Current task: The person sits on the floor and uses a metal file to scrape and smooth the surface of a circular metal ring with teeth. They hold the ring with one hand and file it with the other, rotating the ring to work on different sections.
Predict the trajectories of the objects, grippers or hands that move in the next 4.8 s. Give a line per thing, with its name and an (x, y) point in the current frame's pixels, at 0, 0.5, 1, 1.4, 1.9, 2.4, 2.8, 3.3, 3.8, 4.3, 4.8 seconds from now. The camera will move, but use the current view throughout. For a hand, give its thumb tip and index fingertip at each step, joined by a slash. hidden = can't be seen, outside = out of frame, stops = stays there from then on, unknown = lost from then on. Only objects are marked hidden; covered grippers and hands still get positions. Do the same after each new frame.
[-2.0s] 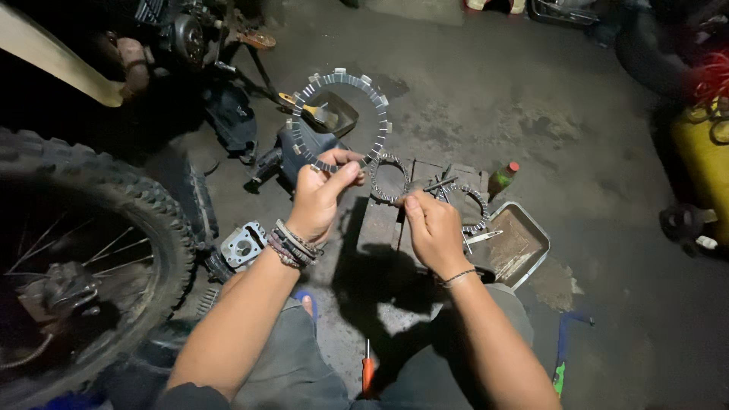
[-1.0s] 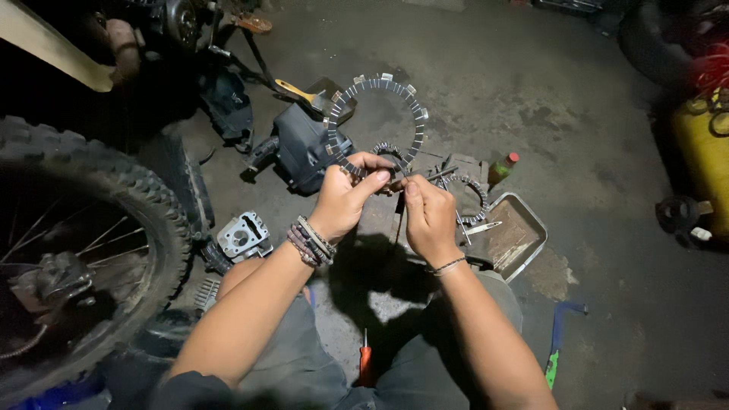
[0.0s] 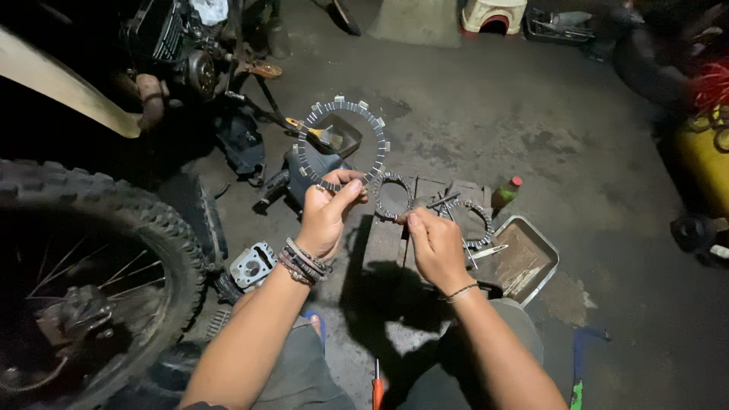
toothed metal clutch ring: (342, 147) (367, 158) stops
thin flat metal file: (393, 205) (400, 196) (400, 200) (400, 205) (400, 205) (409, 202) (403, 198) (400, 204) stops
left hand: (359, 182)/(363, 176) (382, 195)/(385, 187) (387, 201)/(389, 191) (384, 197)/(388, 191) (386, 199)/(389, 192) (384, 196)/(388, 191) (386, 201)/(391, 194) stops
right hand: (412, 212)/(402, 226) (415, 211)/(396, 219) (415, 212)/(399, 219) (416, 213)/(396, 218) (417, 214)/(396, 219) (430, 218)/(398, 220) (414, 208)/(399, 221) stops

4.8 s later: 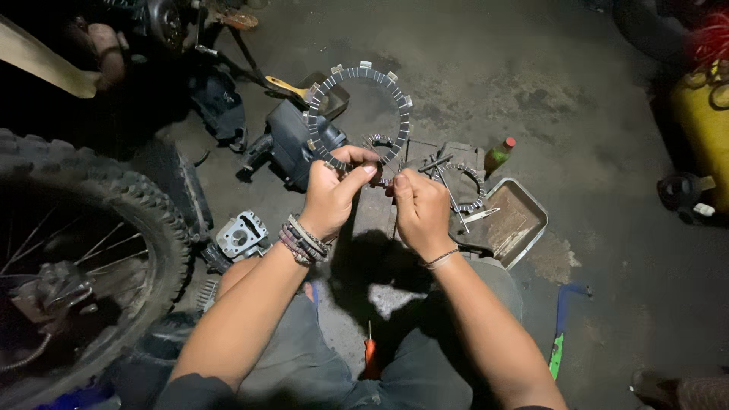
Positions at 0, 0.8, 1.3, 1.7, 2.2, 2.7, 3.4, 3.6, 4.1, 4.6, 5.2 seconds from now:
toothed metal clutch ring: (359, 118) (308, 96) (337, 108) (351, 117) (350, 117) (334, 107) (328, 104) (328, 104) (328, 105) (327, 107) (348, 116)
thin flat metal file: (391, 169) (378, 170) (385, 164) (389, 167) (388, 168) (383, 165) (380, 164) (380, 164) (381, 165) (393, 143) (370, 140)
left hand: (375, 166)/(379, 158) (333, 139)/(336, 134) (357, 153)/(360, 144) (370, 162)/(373, 153) (368, 160)/(372, 152) (355, 150)/(357, 143) (353, 146)/(353, 140) (351, 144)/(354, 141) (352, 146)/(353, 142) (349, 145)/(353, 141) (370, 158)/(371, 152)
right hand: (402, 176)/(397, 198) (393, 178)/(398, 203) (400, 176)/(399, 201) (402, 177)/(401, 201) (401, 174)/(392, 199) (398, 175)/(398, 200) (397, 178)/(406, 201) (396, 176)/(404, 202) (397, 178)/(406, 204) (412, 176)/(393, 161) (392, 185)/(385, 159)

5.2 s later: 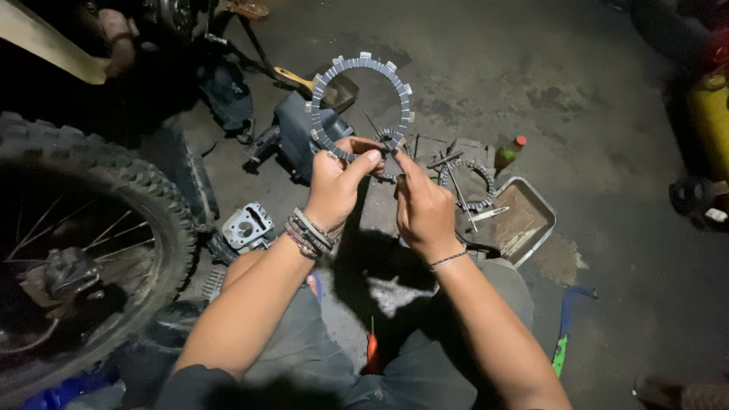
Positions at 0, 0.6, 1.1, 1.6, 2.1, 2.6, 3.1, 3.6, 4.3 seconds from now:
toothed metal clutch ring: (360, 109) (354, 106) (341, 100) (379, 164) (376, 163) (377, 162) (365, 153) stops
thin flat metal file: (382, 134) (382, 138) (387, 153) (401, 214) (398, 200) stops
left hand: (381, 153)/(382, 147) (377, 149)/(378, 145) (365, 146)/(367, 141) (396, 202)/(397, 192) (391, 205)/(393, 198) (395, 203)/(397, 197) (385, 193)/(387, 186) stops
right hand: (402, 181)/(396, 154) (406, 183)/(394, 155) (416, 186)/(403, 163) (417, 229)/(414, 236) (416, 215)/(417, 232) (415, 213)/(415, 232) (415, 212)/(414, 229) (419, 212)/(419, 234) (413, 212)/(418, 235)

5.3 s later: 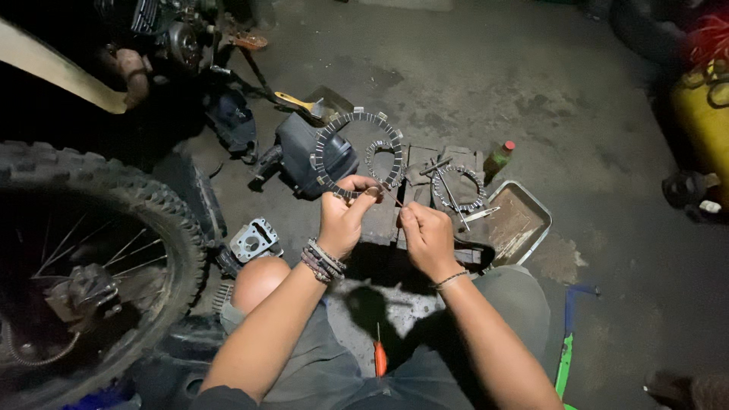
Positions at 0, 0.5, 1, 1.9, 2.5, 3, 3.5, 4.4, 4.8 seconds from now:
toothed metal clutch ring: (358, 156) (365, 157) (369, 159) (371, 159) (327, 141) (357, 154) (360, 154) (350, 151) (356, 153)
left hand: (377, 190)/(379, 185) (382, 193)/(384, 185) (384, 193)/(386, 187) (387, 197)/(389, 189) (351, 175)/(353, 168) (376, 191)/(377, 183) stops

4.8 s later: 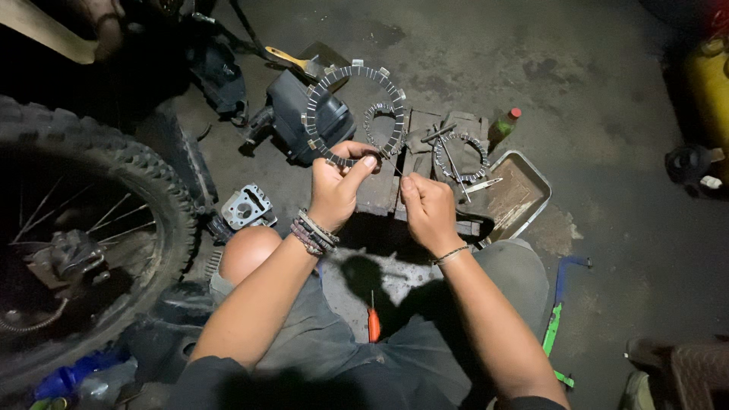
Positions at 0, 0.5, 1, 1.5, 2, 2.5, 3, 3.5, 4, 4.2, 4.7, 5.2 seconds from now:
thin flat metal file: (392, 165) (393, 163) (385, 160) (384, 141) (377, 144) (379, 149) stops
right hand: (409, 177)/(413, 205) (407, 177)/(414, 205) (403, 178)/(413, 205) (413, 185)/(407, 147) (408, 183)/(394, 153) (410, 183)/(398, 151) (406, 186)/(396, 156) stops

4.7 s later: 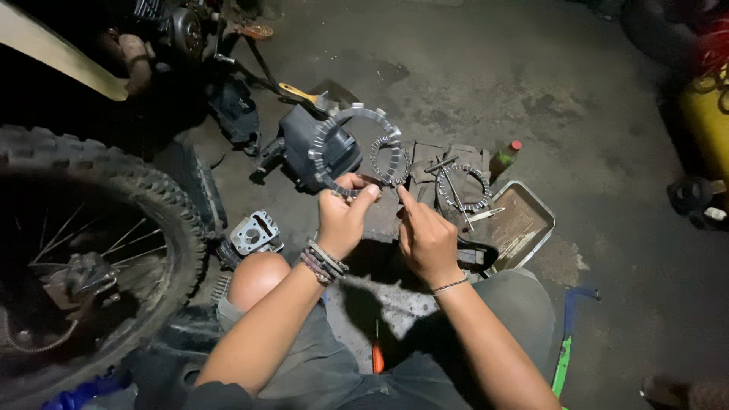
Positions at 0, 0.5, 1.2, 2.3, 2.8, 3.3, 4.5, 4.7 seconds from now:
toothed metal clutch ring: (355, 151) (353, 152) (350, 149) (363, 156) (358, 153) (351, 151) (323, 137) (334, 142)
left hand: (376, 186)/(374, 189) (373, 186)/(372, 188) (372, 187)/(372, 188) (381, 189)/(381, 190) (376, 187)/(374, 189) (370, 187)/(371, 189) (347, 171)/(348, 168) (358, 176)/(359, 173)

